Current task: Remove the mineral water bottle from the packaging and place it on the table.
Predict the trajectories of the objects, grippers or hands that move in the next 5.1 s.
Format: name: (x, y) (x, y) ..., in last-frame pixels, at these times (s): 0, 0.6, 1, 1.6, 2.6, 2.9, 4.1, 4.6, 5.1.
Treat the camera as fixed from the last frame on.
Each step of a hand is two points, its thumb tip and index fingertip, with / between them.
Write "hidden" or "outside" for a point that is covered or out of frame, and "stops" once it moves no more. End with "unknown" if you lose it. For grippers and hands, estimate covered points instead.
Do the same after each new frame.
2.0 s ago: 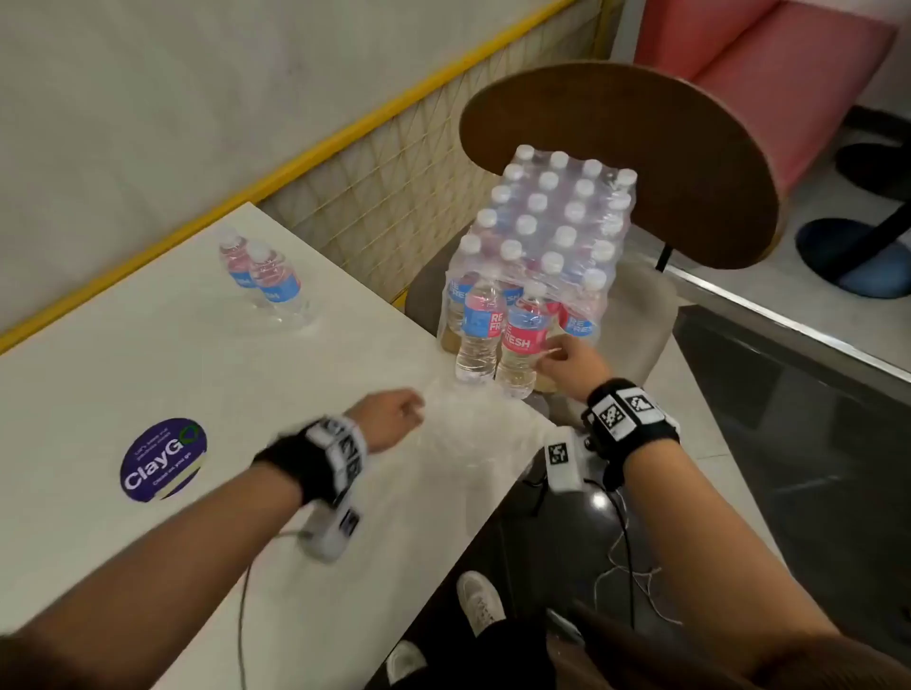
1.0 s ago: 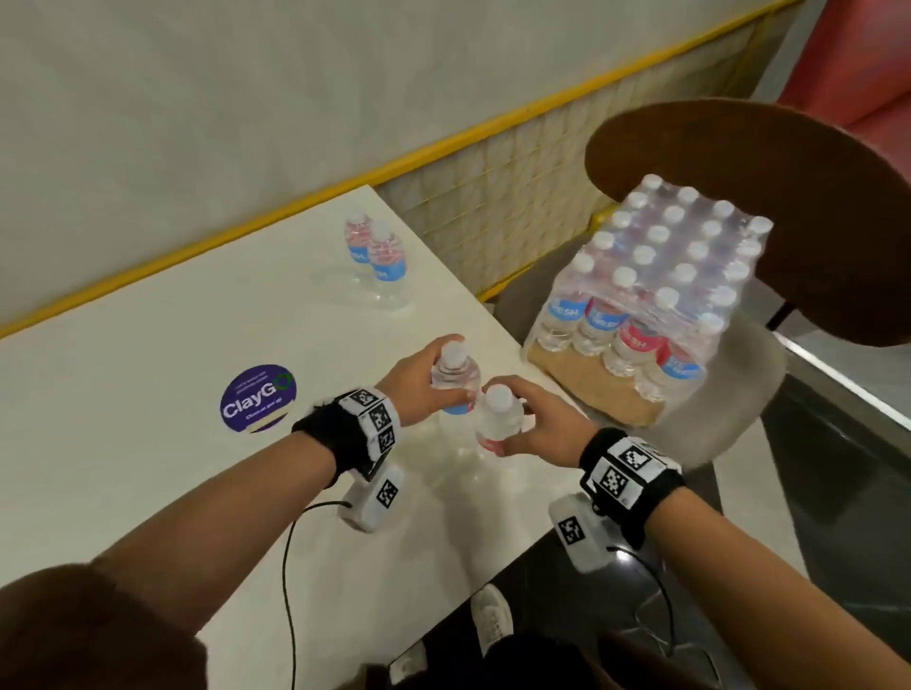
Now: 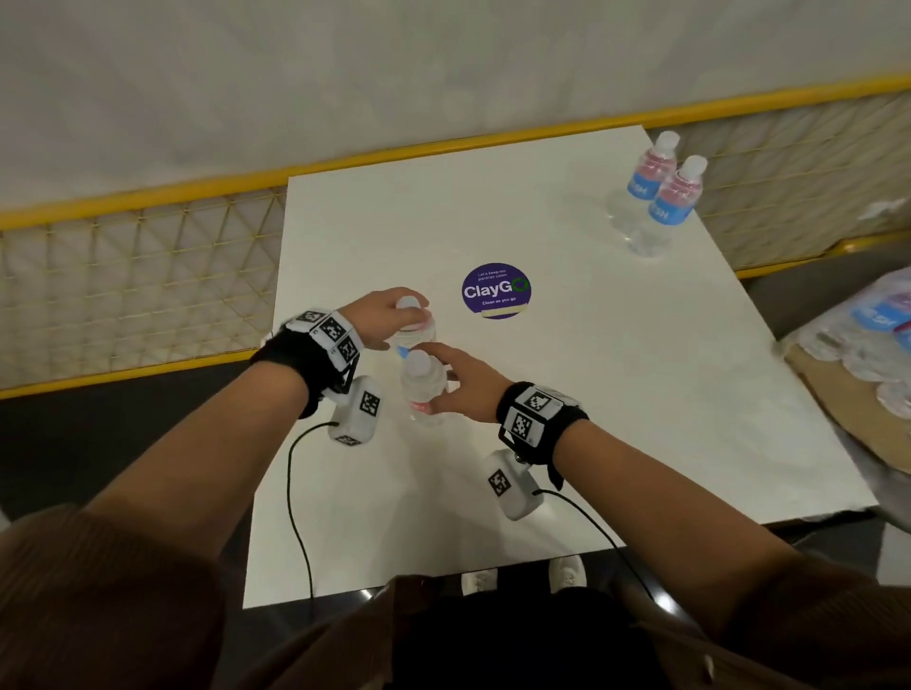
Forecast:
small water bottle: (413, 327) (444, 341) stops
small water bottle: (424, 384) (460, 405) stops
small water bottle: (876, 306) (876, 306) (884, 310) (886, 317) (839, 352) (670, 349) hidden (611, 387) (611, 387)
small water bottle: outside outside hidden hidden outside (904, 343) (676, 400) (631, 403) (629, 400)
left hand: (429, 314)/(430, 309) (685, 396)/(677, 368) (852, 370)/(852, 331) (871, 350)/(884, 330) (813, 363)/(821, 350) (652, 351)/(664, 350) (679, 413)/(711, 397) (654, 408)/(672, 383) (514, 326)/(510, 291)
right hand: (417, 406)/(411, 353) (688, 417)/(686, 395) (900, 323)/outside (890, 316)/outside outside outside (795, 382)/(791, 358) outside (712, 384)/(703, 355)

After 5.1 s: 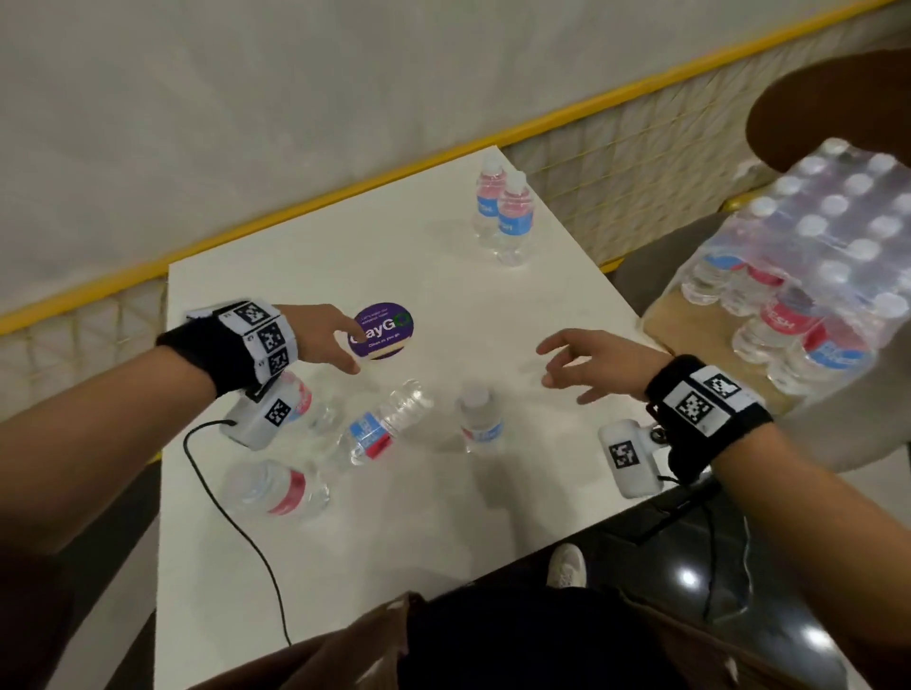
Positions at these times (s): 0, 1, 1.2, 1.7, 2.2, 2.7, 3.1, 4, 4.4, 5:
small water bottle: (279, 489) (279, 489) (279, 489) (279, 489) (279, 489) (279, 489) (279, 489) (275, 488) (293, 458) (282, 459)
small water bottle: (382, 427) (373, 457) (372, 443) (377, 436) (382, 429) (377, 421) (333, 413) stops
small water bottle: (480, 417) (435, 415) (436, 415) (430, 417) (428, 412) (431, 409) (431, 409) (380, 417) (349, 447) (335, 459)
left hand: (361, 371)/(361, 337) (384, 448)/(396, 420) (370, 447)/(389, 414) unknown
right hand: (544, 383)/(539, 357) (427, 431)/(412, 393) (429, 430)/(420, 390) (424, 432)/(416, 388) (420, 428)/(418, 382) (435, 431)/(441, 395) (457, 399)/(452, 396) (400, 436)/(399, 408) (369, 467)/(368, 439) (465, 429)/(449, 414)

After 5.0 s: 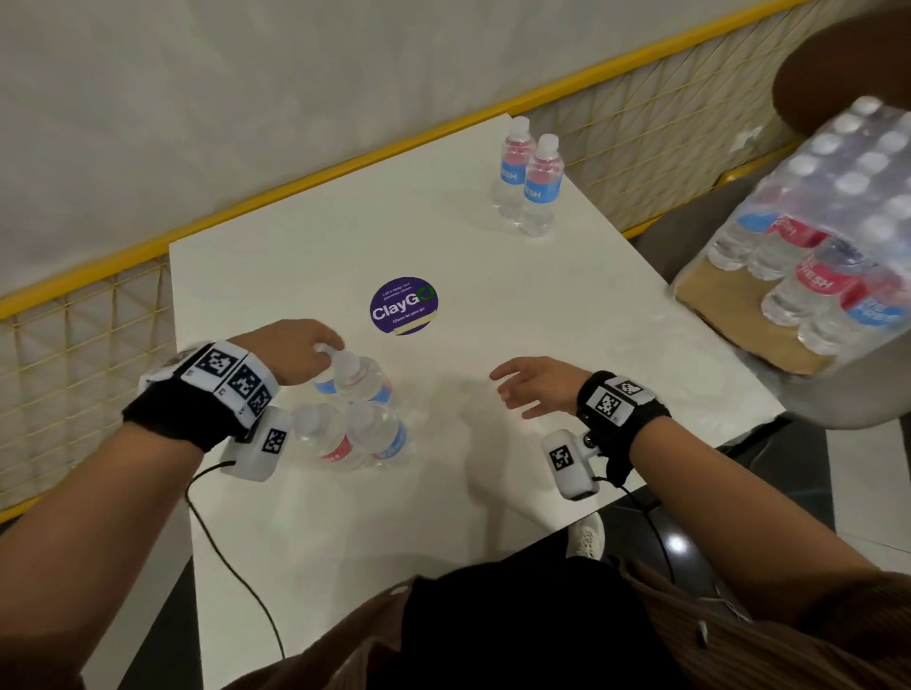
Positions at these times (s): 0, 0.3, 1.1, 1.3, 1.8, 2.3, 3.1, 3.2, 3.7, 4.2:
small water bottle: (817, 280) (817, 280) (761, 266) (739, 276) (756, 298) (734, 284) (509, 338) (483, 345) (439, 366) (439, 366)
small water bottle: (861, 310) (861, 310) (861, 310) (861, 310) (843, 306) (841, 286) (498, 410) (473, 416) (461, 423) (461, 423)
left hand: (323, 353)/(341, 341) (458, 294)/(466, 277) (805, 272)/(783, 247) (815, 252)/(774, 253) (828, 270)/(797, 268) (769, 302)/(773, 269) (514, 326)/(541, 319) (490, 332)/(517, 331) (626, 299)/(622, 273) (776, 251)/(781, 198)
right hand: (511, 398)/(492, 383) (641, 335)/(629, 320) (802, 277)/(812, 283) (785, 290)/(778, 299) (836, 297)/(831, 301) (839, 278)/(845, 286) (520, 435)/(481, 386) (501, 440)/(461, 393) (602, 381)/(582, 349) (793, 270)/(793, 248)

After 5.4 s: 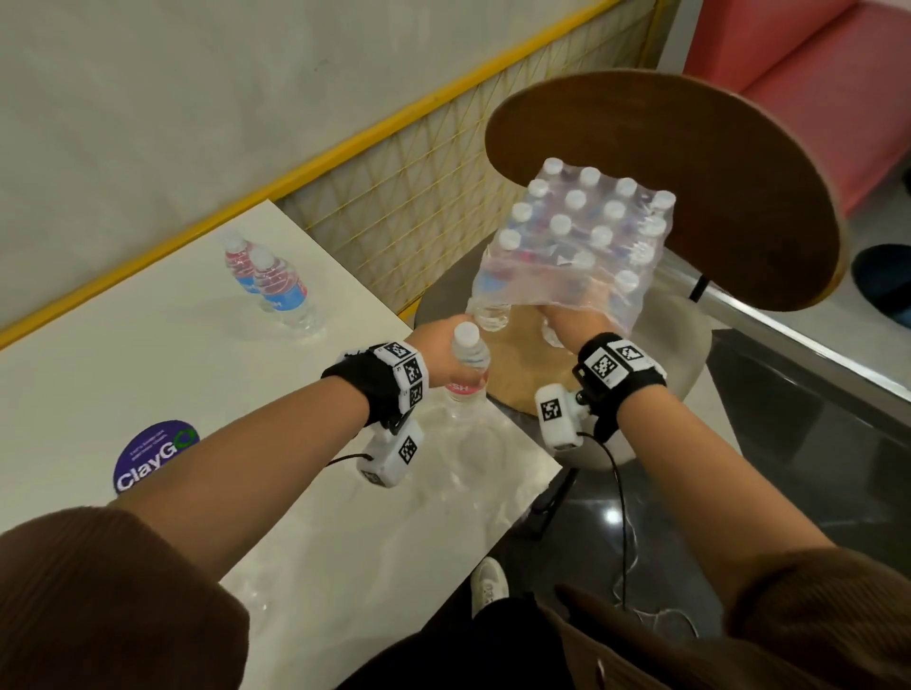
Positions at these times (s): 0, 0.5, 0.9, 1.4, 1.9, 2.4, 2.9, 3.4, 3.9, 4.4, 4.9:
small water bottle: (467, 366) (371, 409) (260, 465) (221, 490) (212, 490) hidden hidden hidden hidden hidden hidden
small water bottle: (568, 302) (489, 353) (343, 520) (282, 507) (240, 548) hidden hidden hidden hidden (250, 551) (250, 551)
small water bottle: (495, 285) (495, 285) (495, 285) (495, 285) (495, 285) (495, 285) (496, 286) (483, 332) (475, 345) (416, 362) (296, 457)
small water bottle: (619, 303) (619, 303) (619, 303) (619, 303) (619, 303) (619, 303) (619, 303) (619, 303) (616, 314) (542, 340) (332, 552)
left hand: (484, 382)/(476, 348) (367, 431)/(390, 390) (248, 483)/(289, 452) (207, 501)/(223, 466) (197, 489)/(203, 475) (456, 369)/(471, 324) (475, 349)/(479, 292) (495, 331)/(495, 295) (501, 341)/(488, 306) (420, 363)/(409, 340) (281, 460)/(302, 432)
right hand: (543, 292)/(551, 301) (479, 350)/(479, 322) (315, 548)/(294, 520) (236, 542)/(229, 498) (207, 588)/(201, 528) (450, 400)/(456, 375) (496, 290)/(510, 305) (487, 321)/(497, 317) (578, 312)/(585, 326) (516, 332)/(532, 331) (342, 604)/(284, 557)

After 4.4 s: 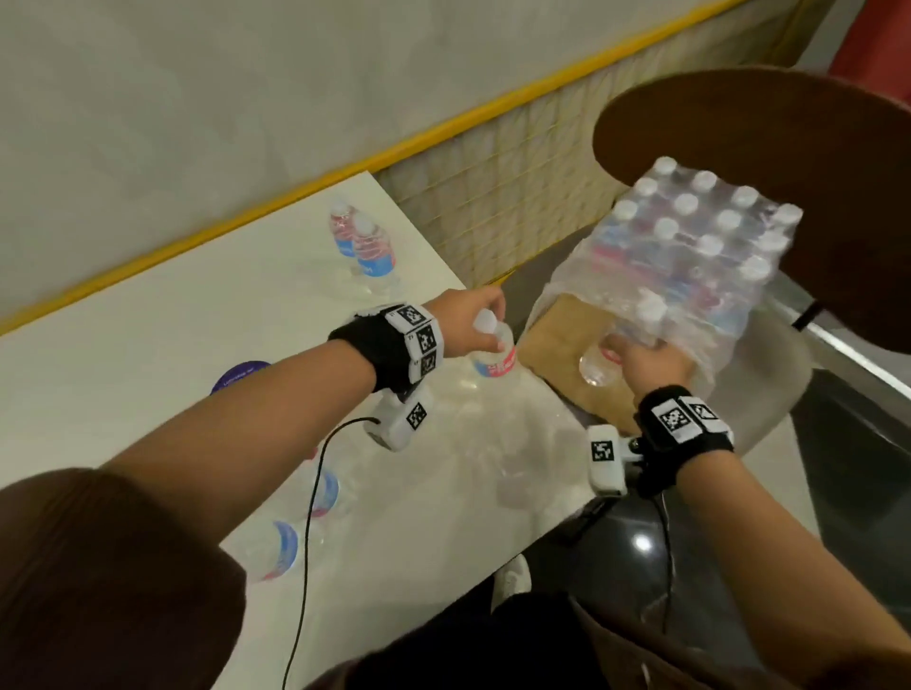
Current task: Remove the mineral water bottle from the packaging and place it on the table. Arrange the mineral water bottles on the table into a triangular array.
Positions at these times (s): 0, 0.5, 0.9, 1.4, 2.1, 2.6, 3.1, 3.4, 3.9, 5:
small water bottle: (492, 346) (363, 418) (345, 430) hidden hidden hidden hidden hidden hidden (324, 403)
small water bottle: (621, 346) (388, 509) (339, 537) (337, 540) (337, 540) (337, 540) (337, 540) (337, 540) (337, 540) (317, 548)
small water bottle: hidden hidden hidden hidden (647, 265) (573, 339) (539, 354) (496, 365) (381, 443) (356, 447)
small water bottle: hidden hidden hidden hidden hidden hidden (692, 282) (608, 327) (418, 460) (416, 460)
left hand: (502, 346)/(495, 323) (361, 413)/(381, 392) (368, 401)/(377, 370) (549, 354)/(566, 312) (573, 335)/(581, 275) (582, 354)/(575, 322) (550, 378)/(543, 331) (512, 383)/(516, 348) (388, 461)/(403, 414) (139, 485)/(124, 440)
right hand: (603, 331)/(617, 333) (398, 556)/(351, 501) (348, 584)/(309, 516) (523, 413)/(521, 382) (640, 309)/(656, 295) (617, 305)/(611, 311) (634, 309)/(645, 293) (598, 316)/(604, 314) (414, 465)/(399, 436) (328, 592)/(330, 529)

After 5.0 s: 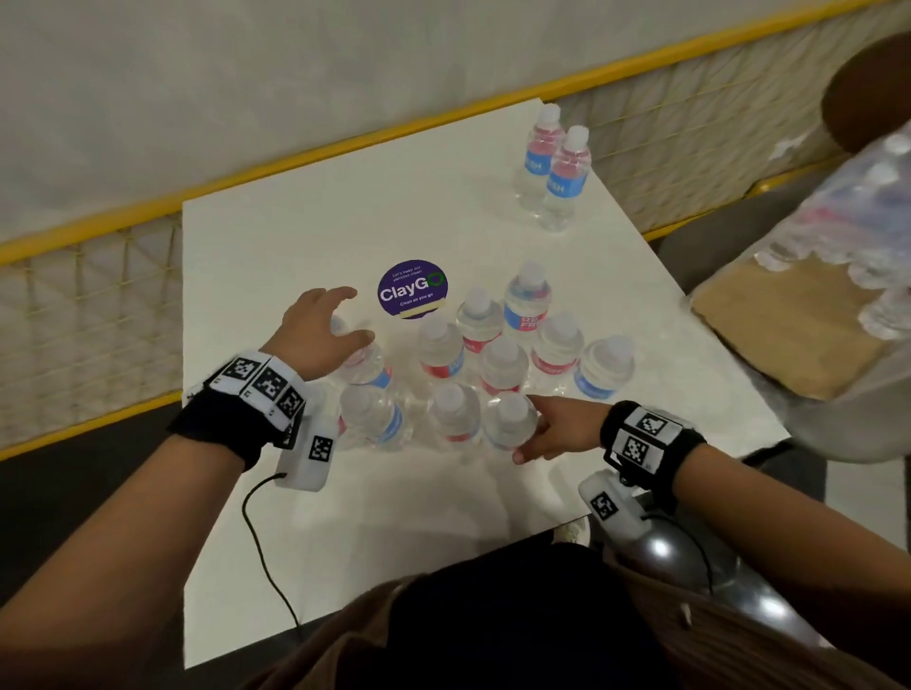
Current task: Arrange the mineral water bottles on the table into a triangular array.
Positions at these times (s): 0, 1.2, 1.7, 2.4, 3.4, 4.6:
small water bottle: hidden (320, 395) (330, 394) (333, 376) (326, 377) (326, 377)
small water bottle: (373, 415) (367, 422) (376, 421) (368, 422) (351, 425) (351, 425)
small water bottle: (454, 414) (407, 394) (377, 396) stops
small water bottle: (503, 368) (503, 368) (503, 368) (469, 403) (445, 403) (445, 403)
small water bottle: (527, 300) (527, 300) (527, 300) (527, 300) (527, 300) (488, 292)
small water bottle: (508, 423) (417, 449) (392, 450) stops
small water bottle: (604, 368) (604, 368) (604, 368) (604, 368) (580, 369) (529, 391)
left hand: (369, 330)/(353, 291) (371, 438)/(340, 373) (367, 446)/(347, 378) (368, 422)/(357, 341) (416, 308)/(429, 278) (483, 267)/(496, 261)
right hand: (512, 463)/(501, 415) (441, 476)/(439, 388) (465, 449)/(480, 449) (444, 465)/(476, 405) (541, 385)/(596, 357) (505, 356)/(531, 313)

